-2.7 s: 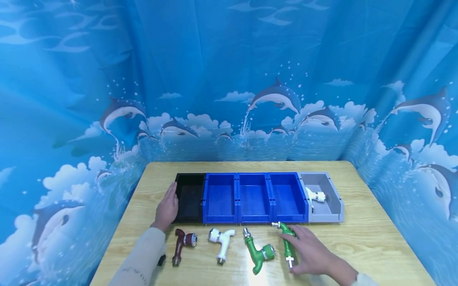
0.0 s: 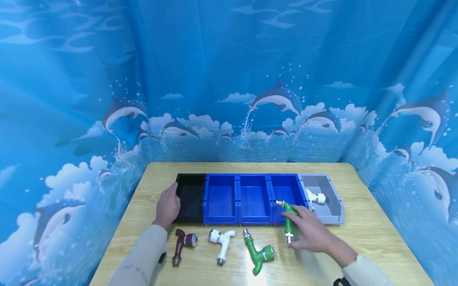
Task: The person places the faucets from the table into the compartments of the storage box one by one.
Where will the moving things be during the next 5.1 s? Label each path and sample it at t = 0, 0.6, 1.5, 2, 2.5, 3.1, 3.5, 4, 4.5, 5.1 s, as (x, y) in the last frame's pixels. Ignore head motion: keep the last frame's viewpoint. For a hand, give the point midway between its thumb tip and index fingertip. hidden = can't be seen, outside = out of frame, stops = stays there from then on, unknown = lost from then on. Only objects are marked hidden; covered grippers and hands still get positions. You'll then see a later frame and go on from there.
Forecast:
green faucet: (289, 218) (290, 218) (290, 214) (288, 209) (289, 206) (289, 203) (288, 201) (287, 199) (286, 197) (285, 195)
right hand: (284, 229) (285, 229) (285, 224) (284, 220) (285, 216) (284, 213) (284, 211) (283, 209) (282, 207) (281, 204)

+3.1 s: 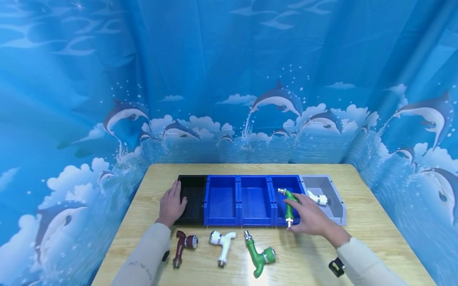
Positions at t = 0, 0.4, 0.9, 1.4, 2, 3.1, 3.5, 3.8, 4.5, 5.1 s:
green faucet: (290, 204) (289, 203) (288, 201) (287, 198) (286, 196) (285, 195) stops
right hand: (285, 214) (285, 213) (284, 211) (283, 209) (282, 206) (280, 203) stops

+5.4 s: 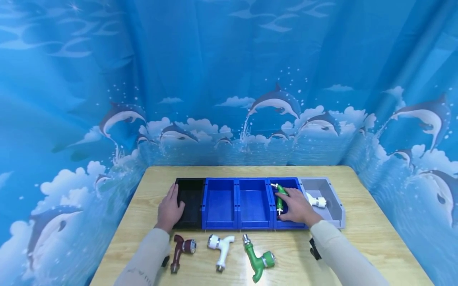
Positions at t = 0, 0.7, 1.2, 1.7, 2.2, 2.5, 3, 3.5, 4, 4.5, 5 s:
right hand: (277, 205) (276, 206) (276, 206) (276, 207) (276, 207) (276, 207) (276, 206) (278, 202) (276, 203) (269, 210) (262, 221)

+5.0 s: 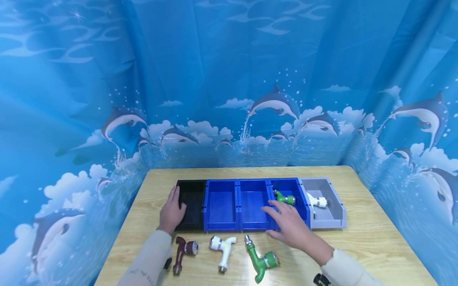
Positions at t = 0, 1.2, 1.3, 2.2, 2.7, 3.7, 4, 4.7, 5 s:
right hand: (263, 221) (248, 256) (248, 259) (250, 265) (250, 268) (249, 271) stops

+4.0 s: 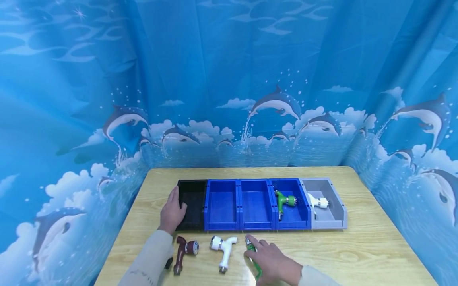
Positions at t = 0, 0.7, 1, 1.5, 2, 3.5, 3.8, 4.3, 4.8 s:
green faucet: (257, 261) (257, 260) (256, 260) (257, 260) (257, 259) (261, 252) (260, 248) (261, 236) (260, 225)
right hand: (249, 272) (251, 274) (251, 273) (251, 274) (253, 271) (254, 262) (254, 256) (255, 244) (253, 235)

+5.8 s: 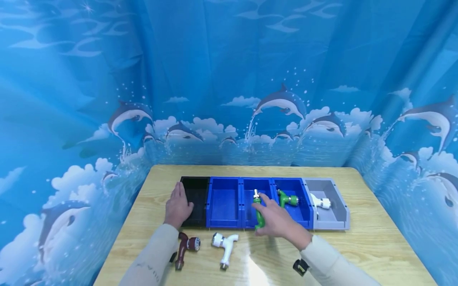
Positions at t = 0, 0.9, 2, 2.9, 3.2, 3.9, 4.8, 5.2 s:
green faucet: (260, 211) (256, 203) (256, 200) (255, 197) (254, 197) stops
right hand: (253, 220) (249, 211) (249, 208) (247, 202) (246, 203) stops

